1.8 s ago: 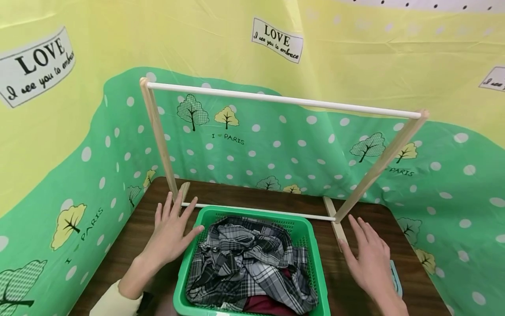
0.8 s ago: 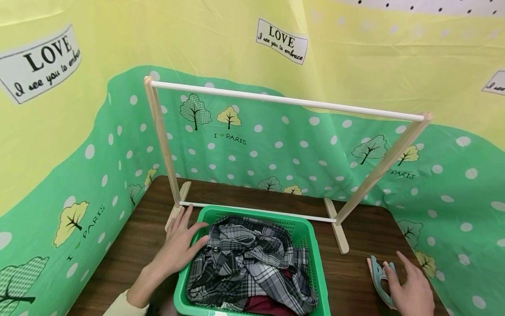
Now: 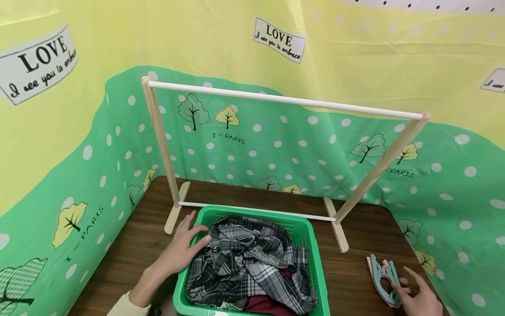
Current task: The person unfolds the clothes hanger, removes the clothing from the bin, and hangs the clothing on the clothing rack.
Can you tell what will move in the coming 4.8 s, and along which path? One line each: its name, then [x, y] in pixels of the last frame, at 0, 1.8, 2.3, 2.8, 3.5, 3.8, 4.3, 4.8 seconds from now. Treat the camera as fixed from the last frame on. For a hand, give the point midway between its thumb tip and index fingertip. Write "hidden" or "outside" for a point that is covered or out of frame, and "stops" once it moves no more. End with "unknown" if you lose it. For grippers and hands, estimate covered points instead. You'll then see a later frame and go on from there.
light blue folding hanger: [384, 283] hidden [367, 263] [335, 255] [304, 245] [288, 245] [271, 248] [266, 247]
left hand: [217, 236] [217, 236] [217, 236] [218, 234] [246, 234] [259, 232] [264, 229] [263, 229]

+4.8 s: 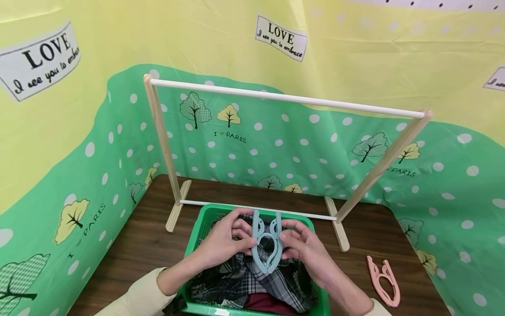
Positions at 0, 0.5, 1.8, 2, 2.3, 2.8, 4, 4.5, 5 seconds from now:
light blue folding hanger: [267, 245] [266, 247] [273, 251] [273, 252] [270, 252] [269, 252] [268, 244] [266, 238] [267, 228]
left hand: [264, 227] [265, 228] [241, 222] [244, 219] [256, 225] [249, 233] [239, 240] [236, 234] [237, 230]
right hand: [287, 229] [285, 224] [307, 233] [307, 234] [305, 235] [310, 232] [317, 235] [318, 240] [312, 245]

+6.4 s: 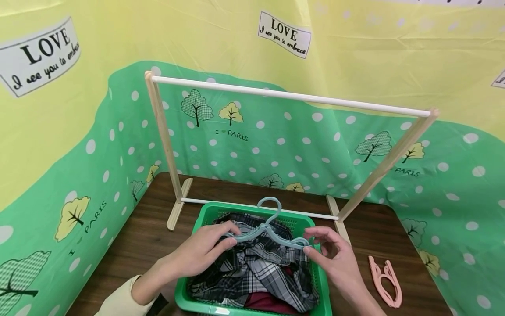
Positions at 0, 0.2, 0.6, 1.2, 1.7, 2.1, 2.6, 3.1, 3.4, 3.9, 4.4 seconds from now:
light blue folding hanger: [265, 228] [268, 230] [268, 232] [271, 236] [271, 238] [266, 233] [261, 227] [260, 225] [259, 222] [265, 222] [269, 228]
left hand: [246, 239] [247, 241] [246, 239] [249, 245] [248, 245] [242, 240] [236, 234] [236, 231] [237, 230] [242, 230] [247, 235]
right hand: [313, 240] [311, 243] [315, 242] [311, 232] [315, 235] [338, 235] [353, 246] [346, 257] [346, 251] [323, 234] [295, 235]

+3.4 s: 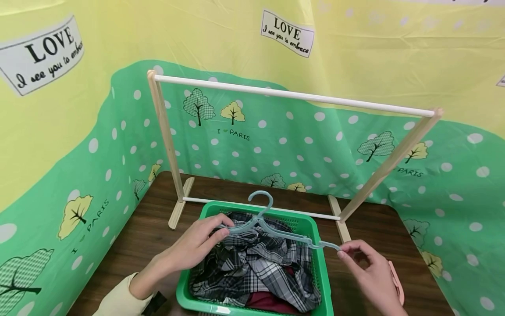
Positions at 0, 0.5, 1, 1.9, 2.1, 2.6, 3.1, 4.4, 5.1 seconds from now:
light blue folding hanger: [261, 221] [267, 221] [271, 228] [272, 232] [273, 231] [275, 230] [272, 239] [308, 226] [322, 216]
left hand: [238, 230] [244, 229] [248, 234] [247, 233] [245, 230] [246, 222] [250, 227] [217, 217] [220, 223]
right hand: [348, 252] [325, 234] [297, 235] [299, 239] [300, 239] [302, 240] [300, 246] [334, 238] [340, 237]

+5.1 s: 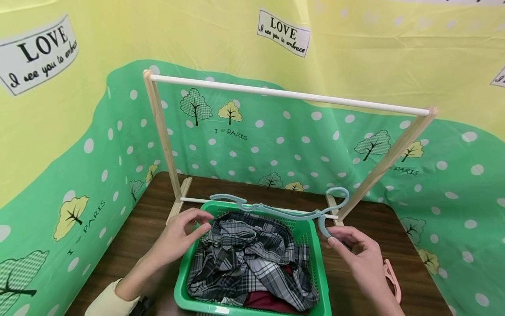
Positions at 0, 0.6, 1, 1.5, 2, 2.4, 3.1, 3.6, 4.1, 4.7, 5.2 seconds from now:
light blue folding hanger: [319, 215] [318, 217] [316, 219] [317, 221] [315, 227] [314, 226] [311, 228] [294, 228] [272, 228] [273, 228] [269, 229]
left hand: [217, 223] [216, 227] [217, 232] [217, 234] [217, 223] [218, 220] [224, 218] [235, 220] [253, 237] [257, 238] [261, 239]
right hand: [337, 235] [337, 238] [336, 240] [336, 241] [339, 245] [339, 245] [336, 247] [315, 246] [297, 245] stops

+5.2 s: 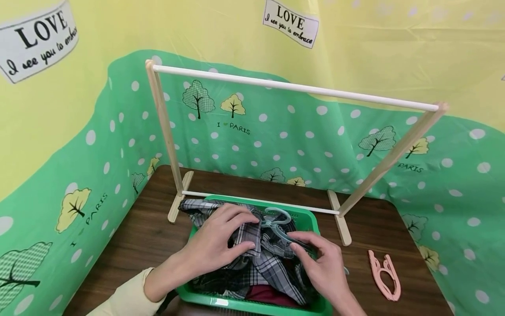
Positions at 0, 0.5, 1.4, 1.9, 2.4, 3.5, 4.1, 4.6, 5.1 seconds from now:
light blue folding hanger: [272, 225] [269, 225] [263, 218] [255, 214] [258, 215] [248, 211] [245, 210] [241, 209] [240, 209]
left hand: [264, 235] [262, 231] [254, 223] [247, 219] [248, 219] [241, 216] [238, 215] stops
right hand: [298, 242] [296, 243] [335, 230] [342, 224] [305, 240] [330, 239] [346, 236] [342, 239] [340, 244]

